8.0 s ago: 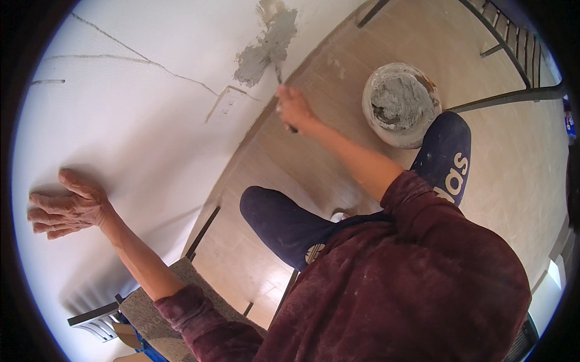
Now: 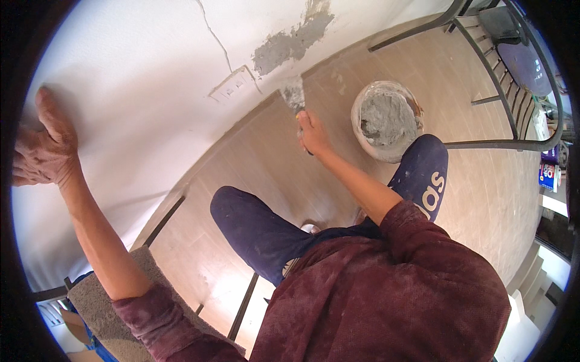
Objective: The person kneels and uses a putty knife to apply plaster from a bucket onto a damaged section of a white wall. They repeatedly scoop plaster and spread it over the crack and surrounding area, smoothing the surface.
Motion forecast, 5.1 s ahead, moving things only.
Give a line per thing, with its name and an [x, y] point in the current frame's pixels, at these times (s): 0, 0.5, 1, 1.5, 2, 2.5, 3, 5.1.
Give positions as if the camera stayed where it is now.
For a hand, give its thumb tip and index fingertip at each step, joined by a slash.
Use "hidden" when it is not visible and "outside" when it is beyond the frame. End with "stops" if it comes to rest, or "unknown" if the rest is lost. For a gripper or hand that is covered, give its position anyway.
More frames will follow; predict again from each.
putty knife with black and yellow handle: [299, 112] [303, 70] [283, 101] [299, 75] [302, 68] [319, 64] [351, 45] [302, 74]
right hand: [299, 111]/[301, 122] [310, 69]/[295, 79] [290, 100]/[282, 113] [305, 77]/[296, 95] [301, 62]/[297, 83] [323, 46]/[310, 67] [346, 40]/[341, 50] [303, 63]/[296, 70]

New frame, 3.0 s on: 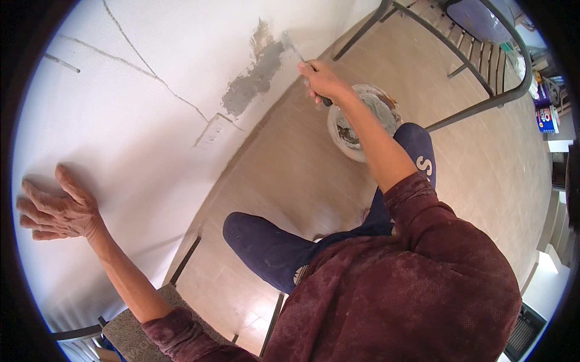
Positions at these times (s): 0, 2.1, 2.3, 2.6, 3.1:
putty knife with black and yellow handle: [306, 66] [271, 106] [267, 109] [288, 114] [259, 110]
right hand: [300, 63]/[300, 73] [269, 97]/[266, 104] [269, 105]/[266, 111] [287, 111]/[283, 110] [257, 122]/[267, 101]

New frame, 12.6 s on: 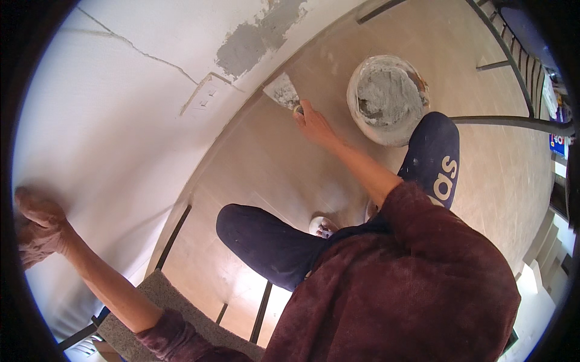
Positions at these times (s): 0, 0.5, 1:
putty knife with black and yellow handle: [295, 106] [314, 79] [305, 83]
right hand: [292, 109]/[298, 100] [308, 84]/[315, 70] [295, 87]/[298, 76]

